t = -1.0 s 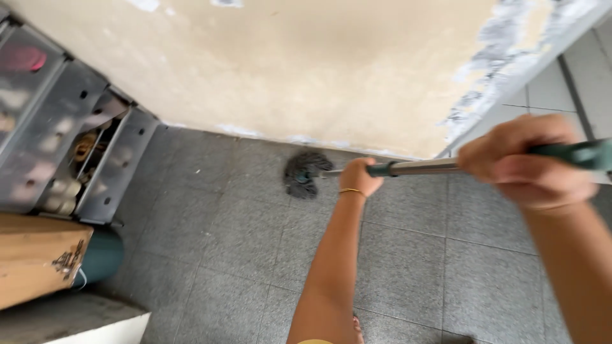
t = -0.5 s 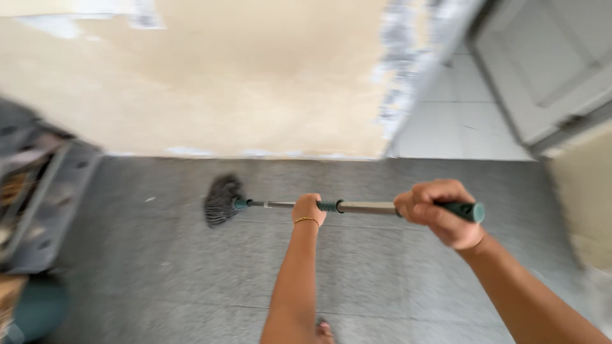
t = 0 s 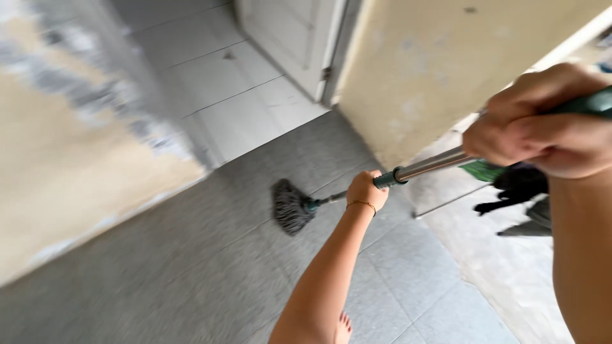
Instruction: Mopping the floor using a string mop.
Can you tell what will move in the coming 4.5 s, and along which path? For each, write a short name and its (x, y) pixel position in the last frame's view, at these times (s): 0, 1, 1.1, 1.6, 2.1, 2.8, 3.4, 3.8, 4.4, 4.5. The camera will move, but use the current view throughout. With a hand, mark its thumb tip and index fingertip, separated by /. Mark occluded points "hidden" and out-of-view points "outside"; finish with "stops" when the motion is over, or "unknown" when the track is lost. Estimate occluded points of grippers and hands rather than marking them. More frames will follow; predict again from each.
string mop with green and steel handle: (386, 180) (203, 260) (143, 300) outside (379, 251) (477, 234) (404, 271) (416, 294) (466, 250) (480, 228)
left hand: (383, 186)/(382, 187) (226, 247)/(226, 251) (180, 277)/(178, 278) (117, 343)/outside (366, 232)/(359, 233) (459, 223)/(442, 215) (400, 229)/(398, 206) (405, 243)/(406, 229) (454, 229)/(442, 229) (454, 206)/(451, 211)
right hand: (511, 133)/(550, 134) (260, 222)/(282, 205) (173, 282)/(189, 271) outside (526, 292)/(570, 277) (582, 241)/(597, 240) (436, 330)/(450, 315) outside (495, 318)/(517, 331) (528, 279)/(553, 296)

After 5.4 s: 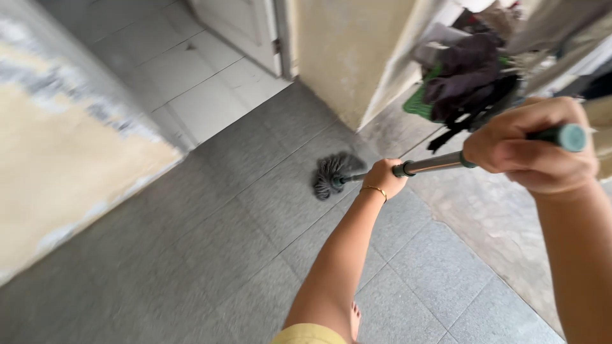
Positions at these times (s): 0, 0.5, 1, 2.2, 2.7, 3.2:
string mop with green and steel handle: (403, 169) (187, 280) outside (426, 179) (271, 261) outside
left hand: (407, 171)/(401, 174) (225, 255)/(223, 264) outside (434, 174)/(428, 172) (300, 232)/(298, 247) outside
right hand: (504, 152)/(525, 164) (187, 263)/(214, 242) outside (469, 216)/(508, 199) (301, 235)/(330, 205) outside

